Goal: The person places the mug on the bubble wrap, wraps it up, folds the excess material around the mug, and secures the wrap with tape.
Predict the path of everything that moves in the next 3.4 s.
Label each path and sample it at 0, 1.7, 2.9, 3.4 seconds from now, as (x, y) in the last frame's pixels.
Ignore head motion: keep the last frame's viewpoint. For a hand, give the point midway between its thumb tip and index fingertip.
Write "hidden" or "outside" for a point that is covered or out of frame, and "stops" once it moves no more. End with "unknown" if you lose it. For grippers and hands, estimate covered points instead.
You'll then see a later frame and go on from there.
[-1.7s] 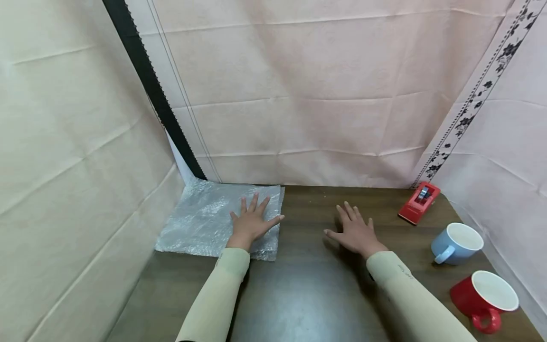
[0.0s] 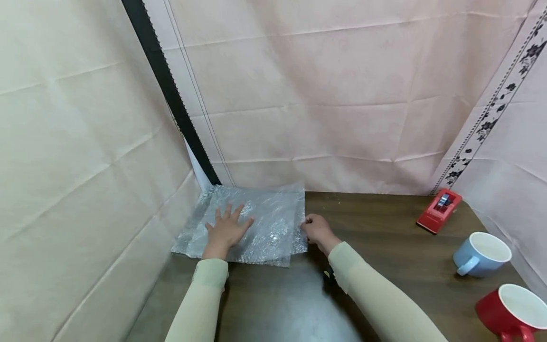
clear bubble wrap sheet: (255, 223) (341, 226) stops
left hand: (244, 211) (236, 231) unknown
right hand: (300, 227) (383, 221) (363, 234) (364, 235)

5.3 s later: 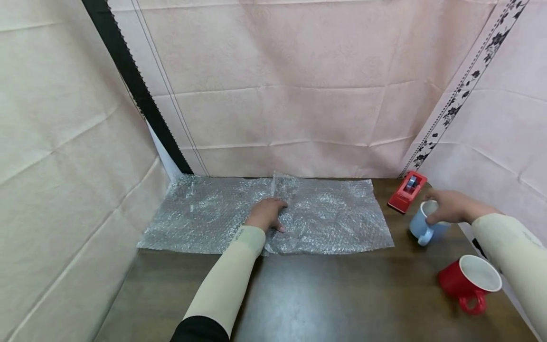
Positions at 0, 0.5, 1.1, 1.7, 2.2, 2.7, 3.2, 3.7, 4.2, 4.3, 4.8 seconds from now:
light blue mug: (428, 222) (349, 200) (325, 206) stops
right hand: (424, 212) (347, 192) (318, 200) (360, 187) (370, 179) (346, 186) (329, 205) (323, 196) stops

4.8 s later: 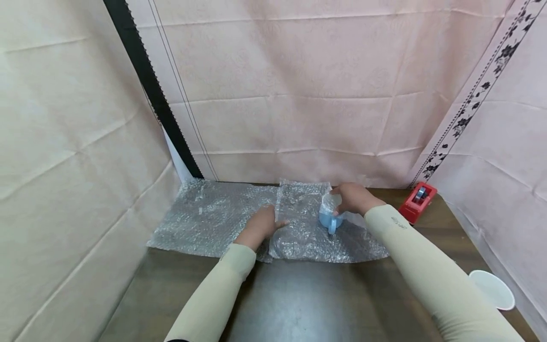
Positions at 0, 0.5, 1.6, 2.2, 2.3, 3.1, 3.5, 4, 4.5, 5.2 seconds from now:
clear bubble wrap sheet: (325, 226) (325, 225) (332, 223) (339, 221) (339, 221) (339, 222) (340, 222) (340, 223) (338, 222) (331, 220)
left hand: (280, 220) (273, 226) (300, 215) (317, 196) (316, 197) (325, 212) (324, 214) (324, 214) (325, 208) (297, 209)
right hand: (330, 204) (331, 203) (331, 204) (333, 203) (335, 200) (336, 198) (337, 194) (339, 202) (333, 205) (331, 210)

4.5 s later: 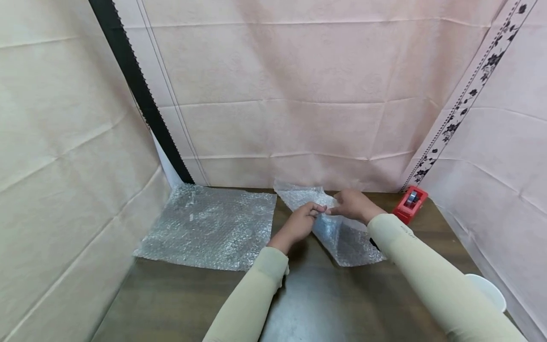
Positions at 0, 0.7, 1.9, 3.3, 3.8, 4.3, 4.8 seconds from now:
clear bubble wrap sheet: (332, 227) (326, 224) (334, 222) (334, 224) (329, 221) (326, 223) (331, 215)
left hand: (319, 212) (291, 214) (314, 196) (317, 210) (313, 208) (319, 217) (319, 221)

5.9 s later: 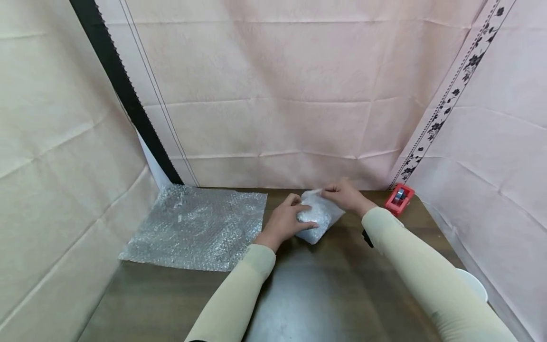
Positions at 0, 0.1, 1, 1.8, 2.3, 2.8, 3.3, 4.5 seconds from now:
right hand: (317, 196) (316, 199) (317, 218) (320, 214) unknown

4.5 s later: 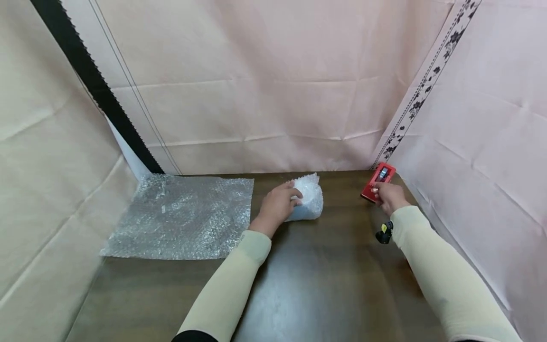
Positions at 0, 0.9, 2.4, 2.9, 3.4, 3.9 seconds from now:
right hand: (372, 183) (373, 187) (367, 194) (372, 193) (374, 190) (377, 187)

